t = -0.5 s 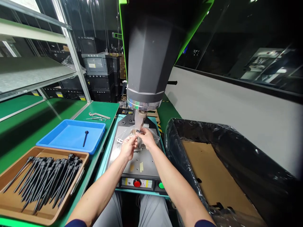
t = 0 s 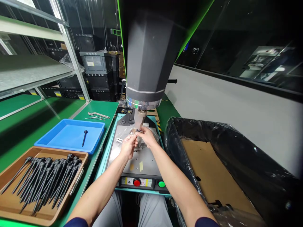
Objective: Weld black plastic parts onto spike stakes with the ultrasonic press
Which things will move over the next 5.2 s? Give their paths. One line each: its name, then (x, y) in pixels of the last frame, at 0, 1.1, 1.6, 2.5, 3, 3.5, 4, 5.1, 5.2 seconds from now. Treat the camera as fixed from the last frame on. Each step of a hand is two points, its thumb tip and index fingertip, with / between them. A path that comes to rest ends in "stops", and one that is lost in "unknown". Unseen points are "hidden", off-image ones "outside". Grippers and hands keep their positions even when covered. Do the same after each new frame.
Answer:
left hand: (137, 135)/(136, 137) (130, 134)/(130, 134) (130, 135)/(130, 137) (141, 144)/(140, 131) (140, 143)/(140, 131) (138, 144)/(140, 133) (107, 180)/(101, 168) (110, 178)/(107, 171) (110, 177)/(104, 169)
right hand: (136, 133)/(137, 130) (147, 127)/(148, 128) (150, 128)/(147, 131) (150, 127)/(148, 127) (151, 131)/(150, 131) (159, 132)/(154, 134) (163, 184)/(171, 173) stops

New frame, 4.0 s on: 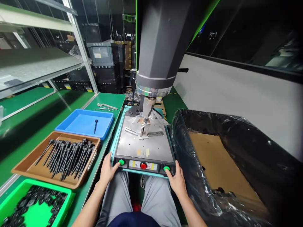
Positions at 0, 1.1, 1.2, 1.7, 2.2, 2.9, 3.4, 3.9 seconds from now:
black spike stake: (145, 124) (145, 124) hidden hidden hidden (146, 122) (147, 138) (143, 151)
left hand: (117, 162)/(112, 152) (120, 161)/(117, 155) (120, 159)/(114, 153) (145, 149)/(141, 134) (151, 139)/(141, 123) (148, 131)/(141, 118) (146, 142)/(140, 128) (147, 159)/(149, 157)
right hand: (168, 168)/(176, 160) (167, 168)/(175, 160) (167, 169)/(175, 160) (168, 167)/(174, 158) (155, 145)/(154, 142) (145, 121)/(144, 118) (153, 140)/(154, 135) (145, 154)/(143, 148)

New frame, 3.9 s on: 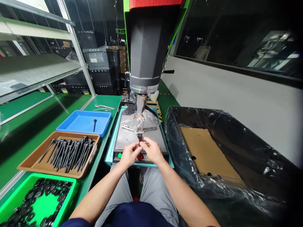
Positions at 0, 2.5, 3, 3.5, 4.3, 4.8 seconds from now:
black spike stake: hidden hidden hidden hidden (146, 182) (150, 166)
small black plastic cap: hidden hidden hidden (141, 179) (139, 177) (137, 168)
left hand: (142, 147)/(144, 146) (61, 205)/(61, 201) (56, 193)/(53, 200) (139, 183)/(138, 188) (141, 179)/(140, 176) (136, 167)/(136, 163)

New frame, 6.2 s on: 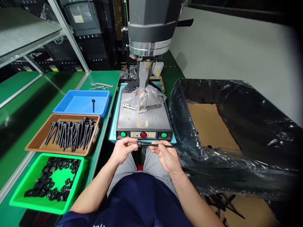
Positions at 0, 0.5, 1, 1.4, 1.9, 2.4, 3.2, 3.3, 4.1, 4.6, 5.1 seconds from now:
black spike stake: (154, 145) (155, 147) (155, 147) (149, 143) (146, 138) (151, 116) (144, 95) stops
small black plastic cap: (139, 144) (139, 145) (139, 144) (147, 140) (150, 121) (152, 106) (144, 93) stops
left hand: (138, 146)/(136, 141) (138, 146)/(137, 141) (139, 147)/(138, 141) (147, 142)/(145, 136) (147, 134)/(146, 132) (141, 105)/(138, 100) (148, 108)/(141, 95) (148, 107)/(141, 95) (147, 111)/(142, 98) (146, 112)/(141, 101) (146, 114)/(144, 104)
right hand: (159, 145)/(157, 143) (160, 148)/(158, 145) (159, 147)/(157, 145) (151, 142)/(147, 144) (147, 136)/(145, 128) (152, 107)/(152, 105) (143, 94)/(142, 92) (142, 93)/(142, 92) (157, 91)/(151, 91) (155, 95)/(152, 95) (157, 93)/(152, 95)

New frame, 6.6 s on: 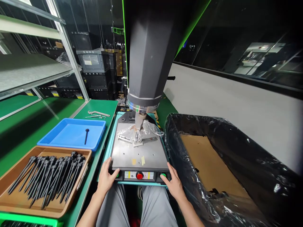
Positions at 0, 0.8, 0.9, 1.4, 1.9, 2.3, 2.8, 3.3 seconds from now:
black spike stake: (139, 132) (139, 132) (139, 132) (139, 132) (139, 130) (141, 134) (149, 158) (138, 178)
small black plastic cap: (139, 128) (139, 128) (139, 128) (139, 128) (139, 127) (142, 130) (151, 156) (139, 161)
left hand: (116, 169)/(111, 158) (132, 161)/(127, 147) (137, 159)/(130, 143) (140, 149)/(134, 134) (139, 143)/(133, 129) (138, 145)/(132, 132) (138, 164)/(136, 151) (140, 183)/(141, 181)
right hand: (164, 174)/(167, 162) (163, 174)/(167, 162) (163, 173)/(167, 162) (148, 149)/(145, 145) (138, 128)/(137, 125) (142, 131)/(142, 129) (147, 159)/(149, 153) (138, 171)/(135, 169)

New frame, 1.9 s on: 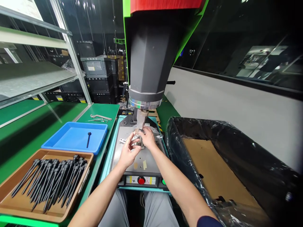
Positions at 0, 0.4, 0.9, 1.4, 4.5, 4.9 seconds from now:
black spike stake: (141, 133) (143, 138) (150, 162) (140, 183) hidden hidden
small black plastic cap: (141, 131) (144, 133) (153, 160) (141, 164) hidden hidden
small black plastic cap: hidden hidden hidden hidden outside (133, 218)
left hand: (141, 147)/(134, 133) (140, 148)/(134, 135) (140, 168)/(138, 155) (142, 187)/(143, 186) outside outside/(132, 216)
right hand: (140, 132)/(139, 129) (143, 135)/(144, 132) (149, 163)/(151, 157) (140, 175)/(136, 173) unknown

